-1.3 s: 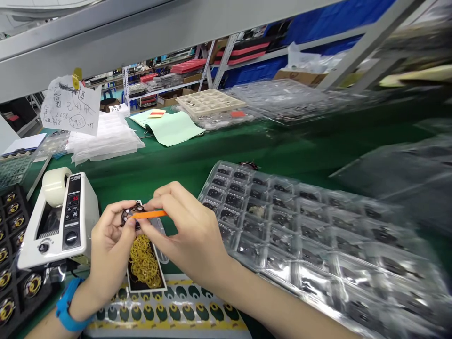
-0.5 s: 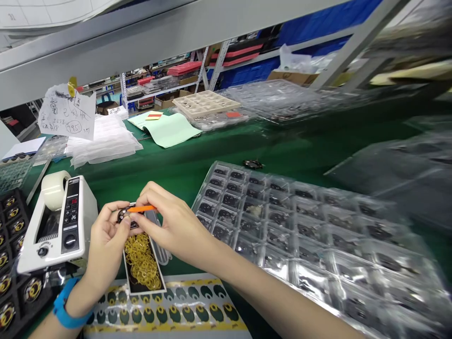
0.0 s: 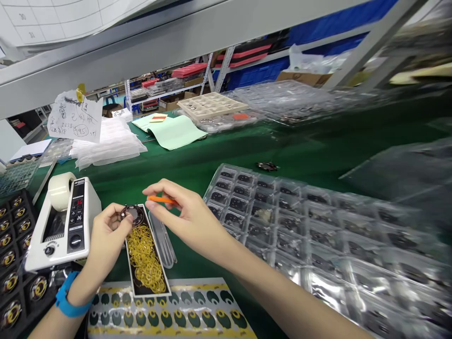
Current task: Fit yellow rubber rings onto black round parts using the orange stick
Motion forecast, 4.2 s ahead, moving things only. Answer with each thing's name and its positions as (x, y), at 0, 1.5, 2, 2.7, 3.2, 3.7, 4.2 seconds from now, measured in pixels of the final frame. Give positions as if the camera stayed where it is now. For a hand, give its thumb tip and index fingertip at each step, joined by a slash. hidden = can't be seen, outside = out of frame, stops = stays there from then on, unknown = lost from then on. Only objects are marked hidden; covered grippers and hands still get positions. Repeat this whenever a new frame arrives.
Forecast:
orange stick: (162, 200) (167, 242) (166, 242) (171, 230) (172, 246) (171, 238) (164, 226)
black round part: (131, 216) (131, 228) (131, 228) (131, 229) (127, 234) (126, 233) (125, 226)
left hand: (136, 215)/(130, 219) (142, 228)/(139, 213) (137, 229)/(138, 213) (136, 224)/(131, 223) (131, 231)/(133, 230) (134, 234)/(133, 231) (138, 223)/(136, 224)
right hand: (149, 201)/(144, 200) (145, 222)/(135, 226) (144, 224)/(136, 226) (144, 217)/(140, 223) (140, 228)/(152, 245) (134, 228)/(157, 248) (133, 217)/(157, 239)

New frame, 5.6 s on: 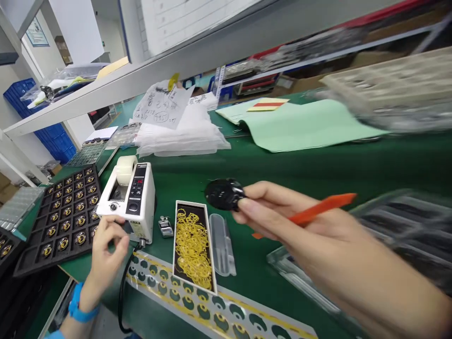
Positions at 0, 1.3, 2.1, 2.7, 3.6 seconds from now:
orange stick: (307, 216) (249, 203) (245, 221) (231, 221) (259, 232)
black round part: (225, 194) (202, 220) (197, 232) (185, 213) (182, 201)
left hand: (127, 228)/(123, 239) (204, 207)/(193, 226) (244, 258)/(237, 228) (215, 237)/(214, 193) (219, 215)/(203, 184)
right hand: (238, 200)/(234, 214) (232, 208)/(229, 224) (226, 224)/(217, 234) (218, 203)/(207, 213) (230, 216)/(209, 218)

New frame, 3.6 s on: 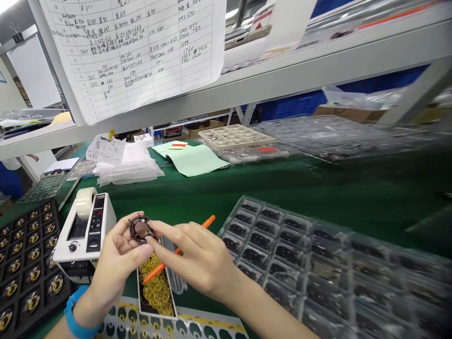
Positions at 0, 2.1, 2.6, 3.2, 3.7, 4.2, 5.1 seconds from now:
orange stick: (179, 250) hidden hidden (289, 216) (220, 230) (202, 236) (183, 257)
black round part: (141, 229) (186, 202) stops
black round part: hidden hidden hidden (156, 219) (144, 213) (139, 212) (147, 216)

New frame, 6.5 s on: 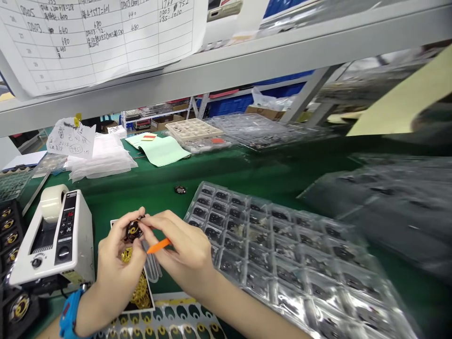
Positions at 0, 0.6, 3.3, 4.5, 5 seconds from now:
orange stick: (161, 245) (170, 225) (260, 225) (169, 203) (178, 269)
black round part: (133, 229) (111, 207) (118, 213) (123, 212) (119, 219)
flat black insert with glass window: hidden hidden (235, 224) (144, 207) (136, 241)
left hand: (138, 237)/(143, 213) (112, 211)/(113, 195) (123, 210)/(120, 195) (130, 217)/(127, 198) (135, 233)/(137, 236)
right hand: (147, 224)/(140, 226) (143, 233)/(149, 241) (215, 225)/(204, 230) (144, 204)/(150, 218) (150, 235)/(134, 234)

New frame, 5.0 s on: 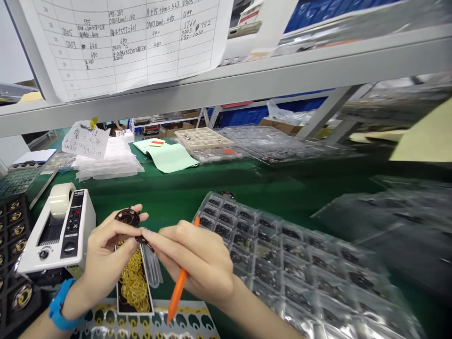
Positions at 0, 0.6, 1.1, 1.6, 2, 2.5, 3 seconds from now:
orange stick: (184, 271) (183, 266) (177, 221) (175, 219) (173, 218) (165, 219) (160, 234)
black round part: (127, 218) (126, 222) (133, 219) (141, 223) (142, 224) (141, 223) (136, 222)
flat black insert with glass window: (143, 241) (146, 241) (146, 219) (145, 225) (145, 226) (142, 225) hidden
left hand: (142, 234)/(144, 236) (142, 236)/(146, 240) (139, 224)/(139, 199) (142, 233)/(147, 206) (141, 235)/(149, 209) (145, 230)/(151, 213) (141, 223)/(143, 212)
right hand: (157, 237)/(142, 234) (153, 238)/(146, 239) (153, 217)/(151, 226) (150, 223)/(150, 231) (151, 224)/(151, 234) (151, 224)/(155, 234) (147, 221)/(144, 227)

